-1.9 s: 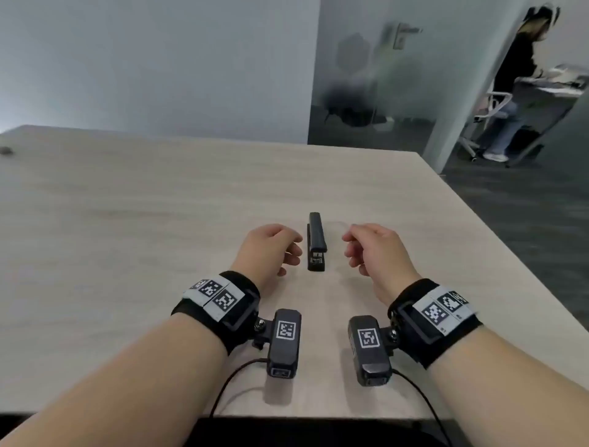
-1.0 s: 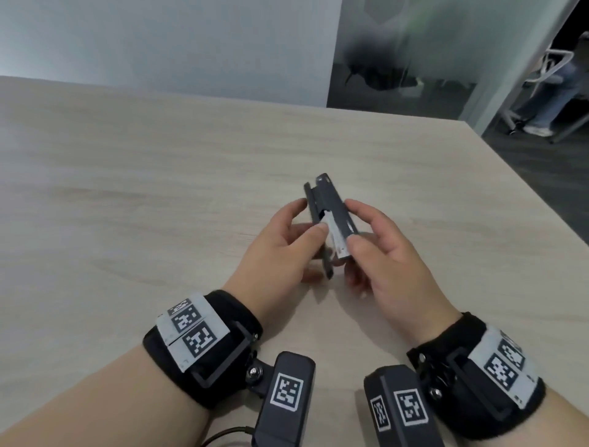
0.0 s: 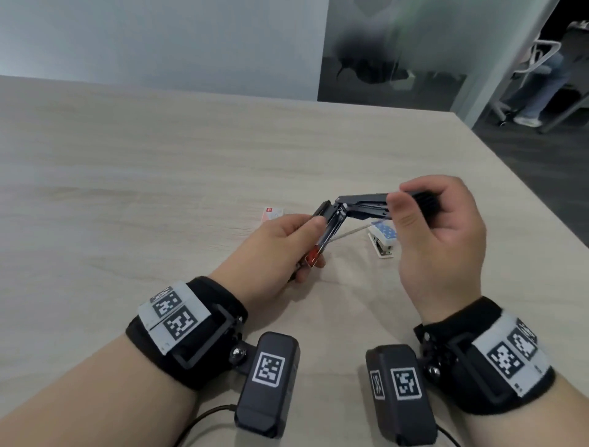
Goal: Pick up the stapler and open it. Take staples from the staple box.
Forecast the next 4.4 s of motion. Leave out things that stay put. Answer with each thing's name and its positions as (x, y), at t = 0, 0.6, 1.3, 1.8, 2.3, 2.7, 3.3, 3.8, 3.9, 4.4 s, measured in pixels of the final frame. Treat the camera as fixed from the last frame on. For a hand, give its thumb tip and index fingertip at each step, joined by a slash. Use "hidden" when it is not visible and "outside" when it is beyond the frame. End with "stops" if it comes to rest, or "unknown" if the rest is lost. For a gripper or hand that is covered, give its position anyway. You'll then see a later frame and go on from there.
black stapler: (339, 212) (357, 227) (336, 235) (329, 245) stops
small blue and white stapler: (383, 239) (383, 239) (383, 239) (355, 223) (338, 222) (366, 241) (341, 286) (346, 283) stops
small colorful staple box: (271, 216) (271, 216) (271, 216) (271, 216) (271, 216) (271, 216) (269, 227) (273, 206) (293, 211) (329, 223)
left hand: (325, 218)/(330, 240) (351, 278)/(342, 232) (316, 259)/(311, 268) (332, 240)/(325, 211) (335, 246)/(340, 208) (334, 254)/(351, 250) (281, 228)/(291, 219) (268, 222)/(274, 199) (284, 225)/(292, 199) (321, 243)/(317, 209)
right hand: (398, 188)/(408, 188) (397, 200)/(398, 175) (366, 212)/(367, 186) (355, 222)/(347, 208) (351, 218)/(346, 211) (388, 194)/(388, 233) (344, 231)/(361, 260) (365, 211)/(359, 224) (350, 221)/(346, 213) (332, 240)/(343, 210)

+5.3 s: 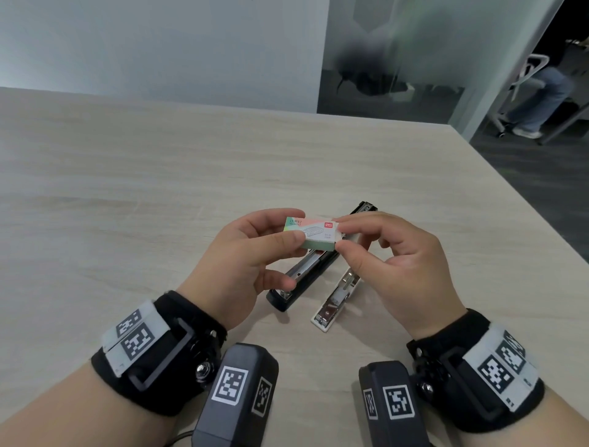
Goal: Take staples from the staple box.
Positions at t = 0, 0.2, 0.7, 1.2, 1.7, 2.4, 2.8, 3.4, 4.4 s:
small colorful staple box: (312, 233) (310, 231) (310, 256) (310, 262) (312, 270) (299, 260) (298, 257) (292, 252) (311, 265)
silver staple strip: hidden hidden hidden hidden hidden (334, 250) (317, 275) (318, 292) (318, 292)
short silver staple strip: hidden hidden hidden hidden hidden hidden hidden (347, 255) (320, 283)
left hand: (297, 236)/(305, 216) (296, 236)/(303, 217) (306, 255)/(298, 241) (311, 262)/(327, 231) (318, 269)/(333, 243) (303, 256)/(316, 231) (301, 250)/(311, 226) (294, 244)/(302, 220) (312, 262)/(324, 236)
right hand: (338, 247)/(339, 232) (347, 243)/(341, 228) (347, 241)/(329, 218) (341, 242)/(332, 255) (335, 255)/(338, 264) (351, 238)/(338, 231) (338, 250)/(327, 243) (352, 227)/(325, 236) (328, 251)/(328, 257)

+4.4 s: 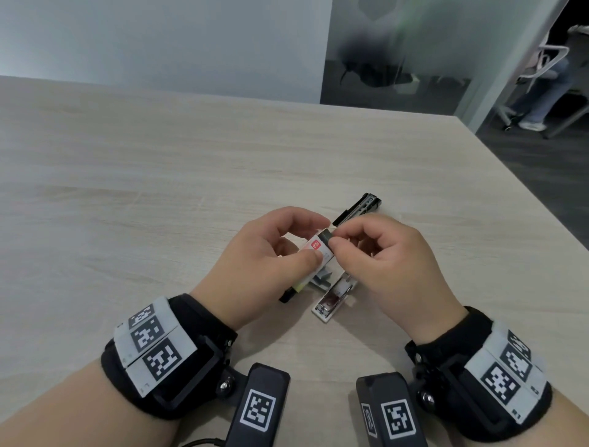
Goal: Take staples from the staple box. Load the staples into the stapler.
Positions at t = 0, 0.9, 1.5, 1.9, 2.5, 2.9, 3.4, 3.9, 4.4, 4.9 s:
small blue and white stapler: (335, 295) (335, 295) (335, 295) (335, 295) (335, 295) (335, 295) (335, 295) (331, 295) (327, 308) (329, 292)
small colorful staple box: (315, 255) (266, 249) hidden hidden hidden hidden hidden hidden (245, 238) (245, 238)
silver staple strip: hidden (346, 228) (333, 234) (325, 239) (324, 238) (327, 236) (338, 237) (335, 294) hidden hidden
left hand: (315, 252)/(327, 227) (271, 228)/(273, 220) (316, 236)/(322, 239) (322, 242)/(320, 245) (320, 240)/(310, 235) (320, 249)/(317, 241) (332, 260)/(320, 240) (324, 327)/(328, 280) (326, 324)/(326, 285) (327, 321)/(328, 277)
right hand: (331, 242)/(332, 248) (350, 229)/(345, 239) (326, 250)/(328, 246) (328, 240)/(328, 235) (329, 241)/(331, 235) (333, 240)/(333, 232) (346, 230)/(346, 238) (343, 281)/(342, 291) (327, 295)/(339, 293) (342, 259)/(338, 269)

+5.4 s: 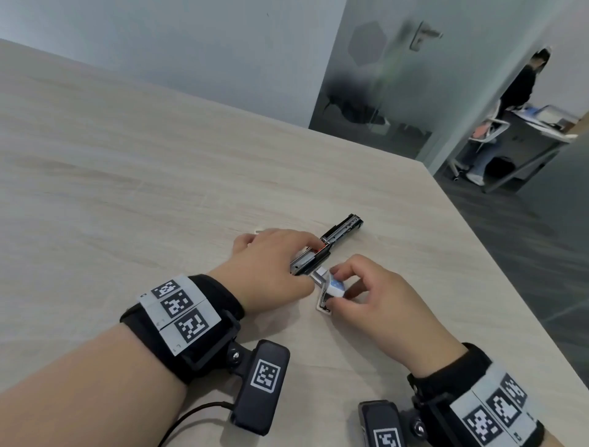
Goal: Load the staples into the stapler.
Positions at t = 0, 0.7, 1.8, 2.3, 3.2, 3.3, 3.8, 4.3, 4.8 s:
small blue and white stapler: (330, 290) (361, 280) hidden hidden hidden hidden hidden hidden (415, 261)
silver staple strip: (318, 277) (318, 277) (346, 261) (338, 261) (323, 260) (322, 260) (321, 267) hidden hidden
left hand: (310, 278)/(327, 242) (309, 256)/(314, 246) (309, 258)/(310, 253) (321, 293)/(329, 252) stops
right hand: (327, 301)/(336, 287) (358, 282)/(358, 273) (345, 258)/(349, 264) (349, 261)/(332, 254) (327, 248)/(324, 250) (328, 248)/(325, 251) (324, 252)/(321, 256) (361, 231)/(346, 232) (347, 252)/(341, 248)

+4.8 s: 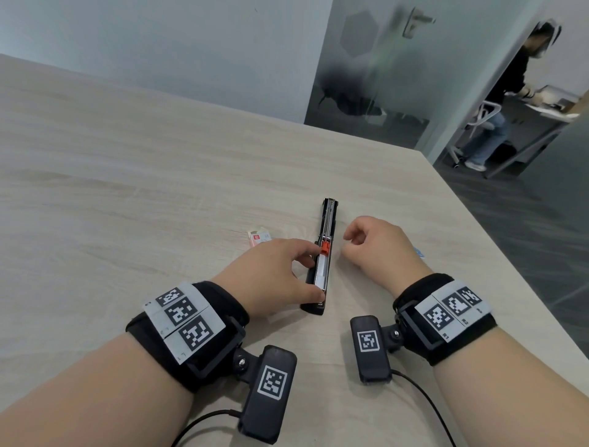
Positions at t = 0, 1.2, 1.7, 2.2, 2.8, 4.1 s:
black stapler: (323, 254) (323, 255) (324, 256) (325, 256) (325, 249) (327, 268)
left hand: (327, 292)/(329, 249) (326, 292)/(326, 248) (327, 291)/(332, 251) (328, 292)/(331, 250) (331, 285)/(337, 252) (291, 233)/(296, 234)
right hand: (348, 247)/(342, 243) (328, 246)/(330, 245) (327, 247)/(323, 243) (351, 228)/(341, 230) (326, 206)/(328, 222) (325, 268)/(321, 241)

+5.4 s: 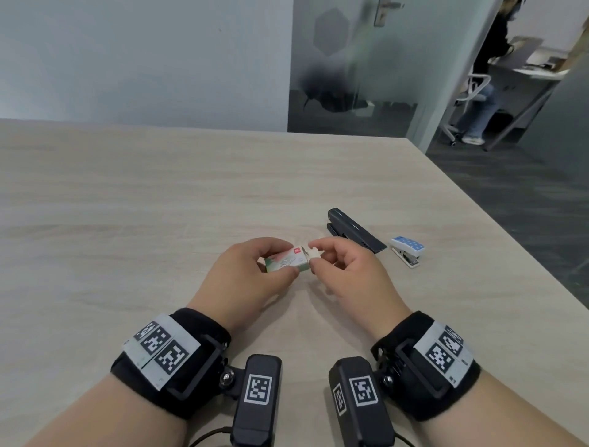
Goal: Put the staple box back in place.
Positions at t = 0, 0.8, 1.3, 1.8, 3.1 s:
small colorful staple box: (288, 260) (292, 265) (290, 260) (307, 274) (299, 250)
left hand: (292, 269)/(295, 252) (299, 274)/(305, 254) (303, 269)/(296, 254) (298, 265)/(291, 265) (281, 258)/(286, 275)
right hand: (314, 258)/(307, 244) (316, 255)/(310, 248) (308, 272)/(298, 255) (287, 287)/(300, 270) (395, 239)/(395, 238)

